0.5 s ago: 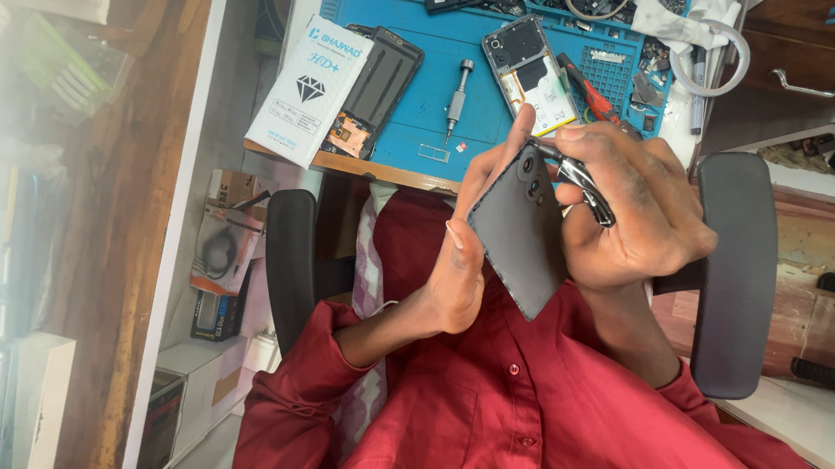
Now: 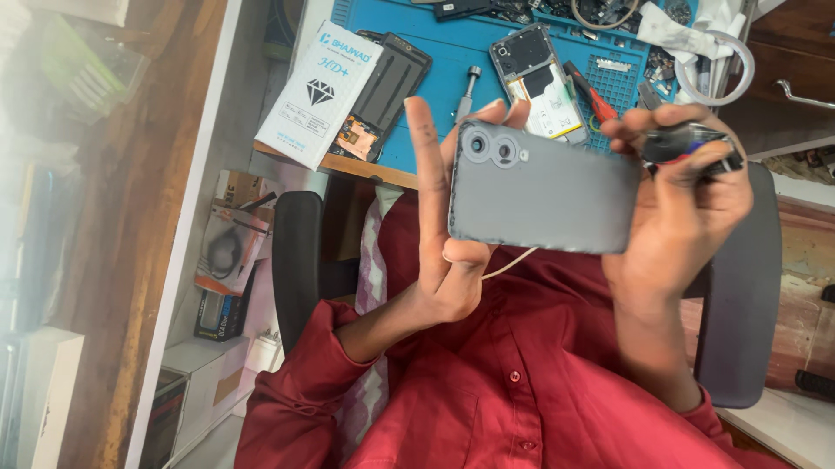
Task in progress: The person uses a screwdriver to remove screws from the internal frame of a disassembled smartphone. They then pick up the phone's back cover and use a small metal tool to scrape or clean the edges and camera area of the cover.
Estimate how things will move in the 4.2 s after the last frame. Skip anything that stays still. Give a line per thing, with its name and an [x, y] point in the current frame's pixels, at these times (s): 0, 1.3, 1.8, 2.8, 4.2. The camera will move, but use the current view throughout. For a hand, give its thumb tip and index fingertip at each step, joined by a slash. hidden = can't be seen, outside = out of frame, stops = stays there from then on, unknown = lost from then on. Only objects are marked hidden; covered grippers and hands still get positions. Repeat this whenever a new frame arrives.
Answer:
dark grey phone back cover: [543, 190] [493, 161] [496, 162] [500, 163] [505, 174]
small black and silver metal scraping tool: [686, 143] [479, 219] [473, 229] [488, 216] [502, 203]
left hand: [467, 245]/[418, 107] [456, 132]/[510, 102] [460, 134]/[508, 101] [466, 139]/[505, 104] [447, 127]/[513, 98]
right hand: [696, 135]/[671, 119] [462, 209]/[458, 182] [453, 218]/[459, 188] [466, 209]/[474, 181] [477, 193]/[486, 168]

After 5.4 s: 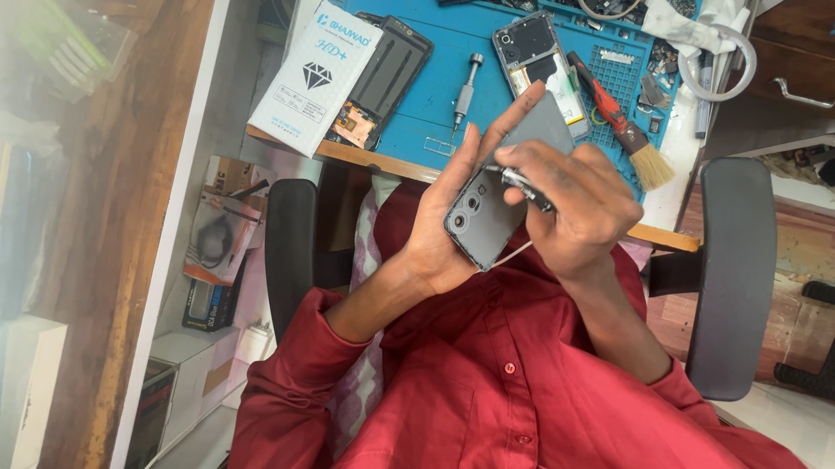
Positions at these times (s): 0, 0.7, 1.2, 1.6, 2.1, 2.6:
small black and silver metal scraping tool: [524, 186] [532, 184] [541, 177] [541, 178] [539, 181] [545, 176]
right hand: [501, 171]/[514, 147] [506, 168]/[520, 143] [515, 158]/[525, 136] stops

